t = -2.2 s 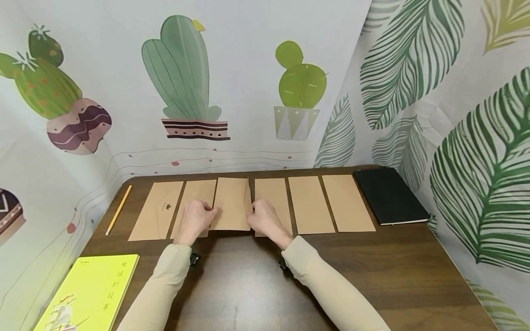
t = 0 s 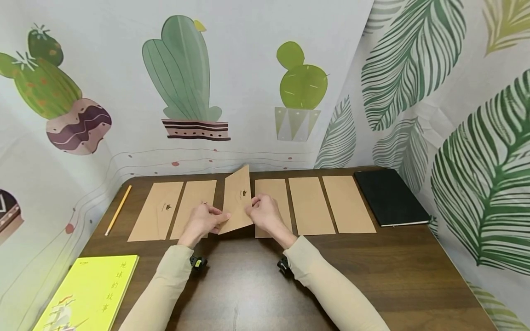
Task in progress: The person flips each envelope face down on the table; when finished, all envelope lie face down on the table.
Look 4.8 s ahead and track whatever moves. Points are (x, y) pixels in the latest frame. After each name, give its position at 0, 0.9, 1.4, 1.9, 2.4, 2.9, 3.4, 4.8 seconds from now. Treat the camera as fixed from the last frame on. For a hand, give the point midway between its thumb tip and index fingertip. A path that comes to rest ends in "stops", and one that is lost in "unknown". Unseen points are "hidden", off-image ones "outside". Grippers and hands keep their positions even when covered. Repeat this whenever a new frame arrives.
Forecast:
left hand: (227, 216) (237, 201) (235, 202) (223, 202) (214, 205) (218, 218) (219, 221) (192, 206)
right hand: (249, 208) (239, 205) (236, 212) (233, 224) (237, 220) (243, 224) (244, 225) (204, 230)

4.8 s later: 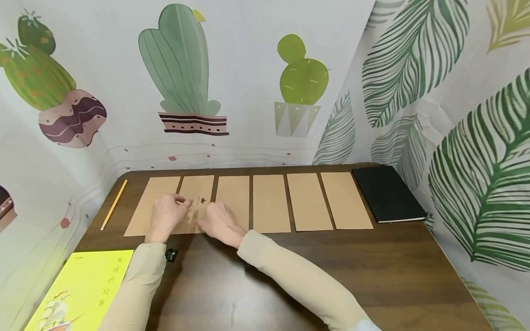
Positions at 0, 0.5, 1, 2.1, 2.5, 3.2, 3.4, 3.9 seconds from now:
left hand: (189, 201) (185, 202) (179, 203) (178, 203) (178, 202) (183, 210) (186, 212) (195, 203)
right hand: (202, 225) (192, 223) (200, 223) (207, 214) (207, 212) (207, 206) (206, 204) (199, 203)

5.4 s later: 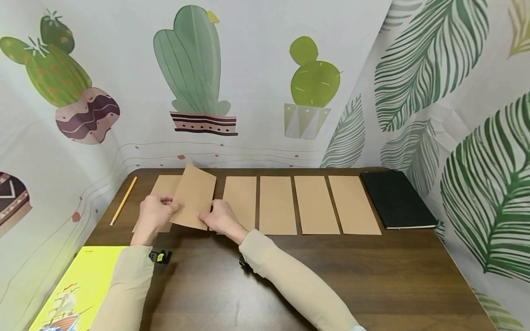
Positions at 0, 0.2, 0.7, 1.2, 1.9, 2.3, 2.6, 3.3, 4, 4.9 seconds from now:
brown paper envelope: (161, 202) (161, 202) (161, 202) (161, 202) (161, 202) (161, 202) (161, 202) (161, 199) (154, 193) (158, 192)
left hand: (179, 202) (181, 209) (185, 217) (185, 218) (159, 207) (147, 211) (143, 212) (142, 211) (141, 196) (149, 205)
right hand: (203, 215) (206, 218) (212, 223) (212, 224) (178, 223) (166, 221) (161, 219) (160, 215) (168, 206) (169, 202)

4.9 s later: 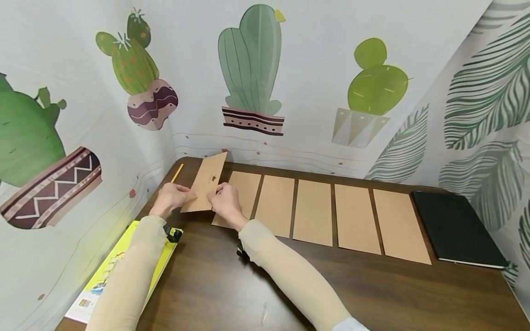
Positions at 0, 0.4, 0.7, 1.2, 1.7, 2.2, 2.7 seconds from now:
brown paper envelope: (205, 183) (208, 180) (208, 180) (202, 185) (194, 182) (196, 187) (199, 192)
left hand: (194, 194) (200, 191) (205, 186) (198, 182) (182, 179) (183, 193) (185, 200)
right hand: (212, 194) (211, 190) (207, 188) (201, 198) (199, 203) (203, 206) (207, 208)

